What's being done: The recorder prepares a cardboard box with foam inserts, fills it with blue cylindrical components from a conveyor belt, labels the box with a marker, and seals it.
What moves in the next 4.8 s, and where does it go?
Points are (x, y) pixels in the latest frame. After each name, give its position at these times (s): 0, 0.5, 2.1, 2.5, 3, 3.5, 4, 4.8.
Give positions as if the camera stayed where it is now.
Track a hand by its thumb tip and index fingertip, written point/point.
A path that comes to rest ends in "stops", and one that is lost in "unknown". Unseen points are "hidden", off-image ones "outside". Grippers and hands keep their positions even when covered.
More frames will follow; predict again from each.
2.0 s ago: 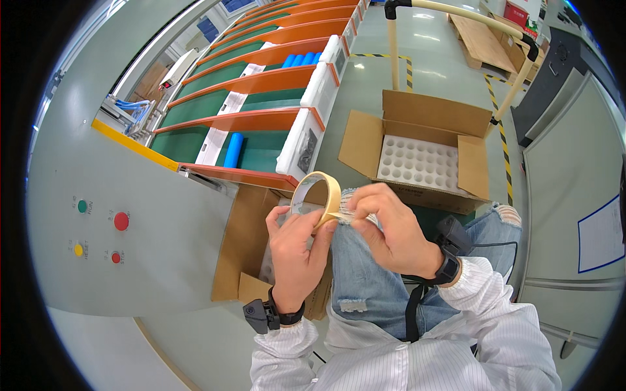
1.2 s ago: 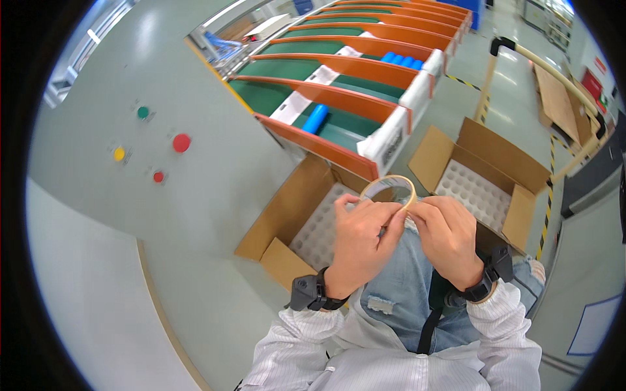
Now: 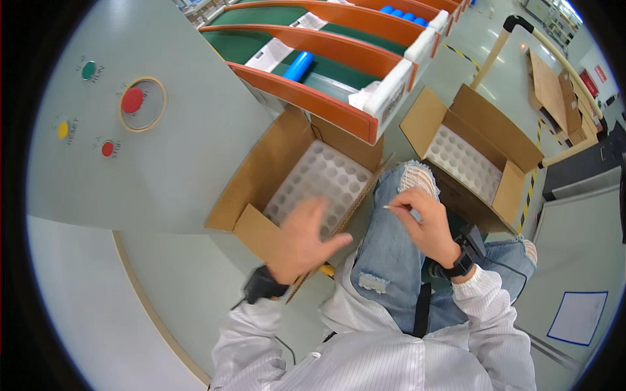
small piece of masking tape: (387, 206) (325, 218) (304, 268) stops
cardboard box with empty foam insert: (308, 191) (299, 193) (308, 191) (316, 187) (311, 196) (326, 221) (330, 224) (324, 227)
left hand: (338, 233)/(325, 203) (296, 208)/(294, 206) (284, 151)/(280, 150) (287, 141)/(285, 137) (282, 195)/(280, 173) (309, 234)/(306, 211) (301, 256)/(301, 230) (290, 239)/(294, 213)
right hand: (400, 209)/(399, 203) (328, 214)/(324, 204) (332, 208)/(333, 175) (335, 207)/(337, 184) (366, 229)/(366, 210) (367, 238)/(367, 203) (358, 249)/(358, 220) (361, 239)/(357, 224)

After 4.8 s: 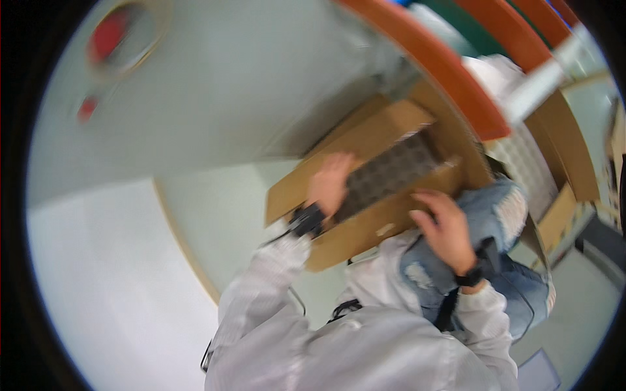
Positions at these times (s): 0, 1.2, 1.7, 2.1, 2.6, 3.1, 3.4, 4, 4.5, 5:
cardboard box with empty foam insert: (377, 181) (313, 183) (314, 184) (317, 183) (347, 170) (345, 166) (345, 166) (345, 166) (345, 166) (350, 176)
left hand: (336, 182)/(348, 155) (266, 161)/(275, 149) (267, 184)/(269, 162) (276, 171)/(278, 169) (308, 176)/(305, 150) (288, 80)/(285, 66) (270, 66)/(276, 64) (279, 70)/(286, 65) (318, 88)/(313, 76) (316, 178)/(317, 161)
right hand: (415, 217)/(416, 199) (496, 273)/(498, 261) (480, 269)/(484, 261) (478, 263)/(482, 256) (486, 253)/(489, 248) (481, 253)/(482, 249) (478, 251)/(478, 249) (476, 249)/(476, 248) (487, 251)/(488, 249) (490, 259)/(492, 254)

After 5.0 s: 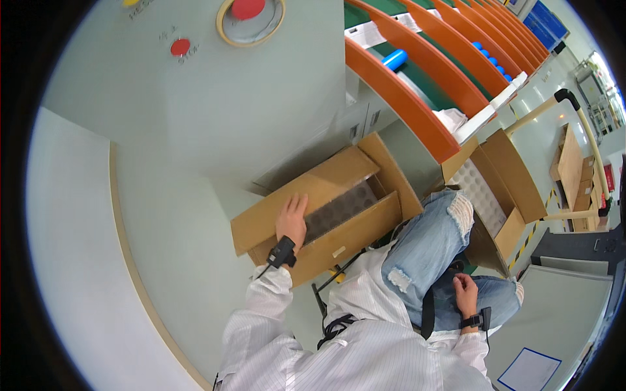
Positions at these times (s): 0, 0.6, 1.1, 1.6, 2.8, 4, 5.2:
cardboard box with empty foam insert: (333, 210) (305, 233) (243, 285) (244, 277) (250, 280) (249, 343) (241, 336)
cardboard box with empty foam insert: (489, 195) (489, 195) (489, 195) (487, 202) (520, 214) (520, 201) (520, 201)
green platform cart: (460, 246) (460, 246) (460, 246) (442, 252) (488, 257) (457, 165) (457, 165)
cardboard box of blue cylinders: (354, 175) (354, 175) (354, 175) (354, 175) (354, 175) (333, 206) (347, 223)
left hand: (298, 211)/(302, 196) (221, 241)/(218, 238) (189, 297)/(189, 292) (192, 297)/(188, 292) (205, 303)/(204, 298) (224, 389)/(226, 389) (233, 369)/(229, 365)
right hand: (457, 279)/(458, 275) (342, 265)/(342, 261) (413, 259)/(416, 248) (476, 217)/(477, 213) (492, 207)/(496, 201) (382, 225)/(381, 223) (366, 214)/(354, 211)

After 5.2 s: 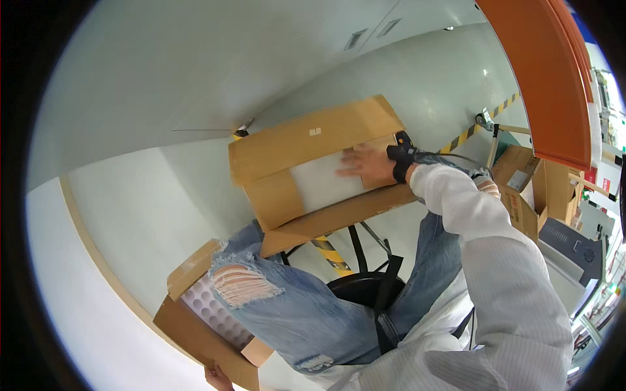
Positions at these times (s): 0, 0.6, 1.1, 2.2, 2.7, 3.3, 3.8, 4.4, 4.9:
cardboard box with empty foam insert: (210, 318) (212, 315) (207, 312) (206, 312) (221, 306) (198, 275) (195, 291) (192, 314) (185, 313)
cardboard box of blue cylinders: (325, 181) (323, 164) (312, 170) (312, 170) (312, 170) (322, 156) (298, 167) (297, 167) (291, 183)
white foam sheet: (325, 182) (325, 182) (314, 181) (311, 179) (303, 169) (327, 154) stops
left hand: (214, 364)/(209, 359) (223, 356)/(219, 352) (217, 359)/(214, 356) (222, 355)/(219, 352) (222, 355)/(219, 351) (206, 325)/(197, 318) (204, 303)/(194, 301) (217, 328)/(208, 329) (217, 345)/(210, 346)
right hand: (353, 170)/(337, 164) (347, 108)/(350, 96) (370, 172)/(368, 155) (390, 171)/(374, 150) (336, 182)/(322, 147) (414, 161)/(416, 155) (328, 159)/(333, 125) (253, 180)/(252, 140) (245, 263)/(247, 221)

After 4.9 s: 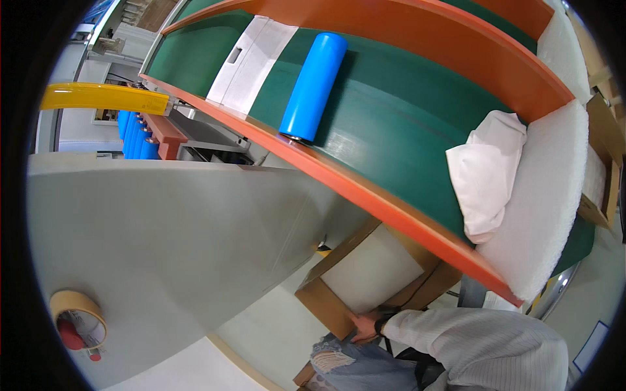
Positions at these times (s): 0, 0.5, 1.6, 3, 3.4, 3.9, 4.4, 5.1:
cardboard box with empty foam insert: (311, 379) outside (315, 385) outside outside (328, 380) (300, 365) (346, 248)
cardboard box of blue cylinders: (372, 279) (376, 263) (378, 254) (392, 249) (392, 249) (392, 249) (392, 249) hidden
left hand: outside outside outside outside outside outside outside (293, 343)/(289, 339)
right hand: (350, 341)/(349, 312) (355, 312)/(350, 291) (426, 241)/(462, 231) outside/(353, 371) outside outside/(431, 386) outside (409, 289)/(408, 275)

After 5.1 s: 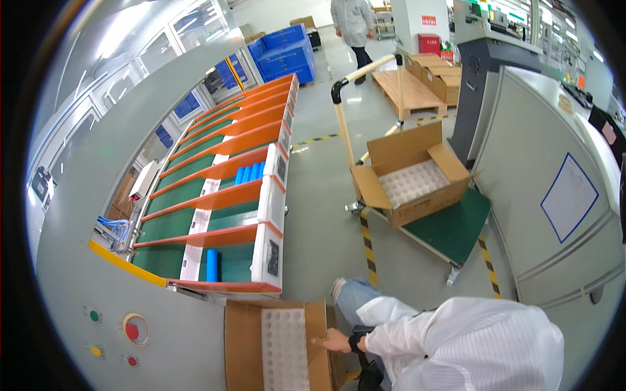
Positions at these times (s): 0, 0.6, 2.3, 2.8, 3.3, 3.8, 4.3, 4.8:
cardboard box with empty foam insert: (282, 347) (295, 331) (285, 346) (285, 346) (285, 346) (284, 339) (275, 337) (275, 339)
black marker pen: hidden hidden hidden (384, 361) (375, 352) (360, 346) (324, 336) (318, 343)
left hand: outside outside (361, 370)/(359, 368) (381, 372)/(374, 360) outside (334, 364)/(320, 359) (290, 364)/(287, 372) (289, 364)/(289, 370)
right hand: (316, 340)/(317, 336) (337, 339)/(343, 331) unknown

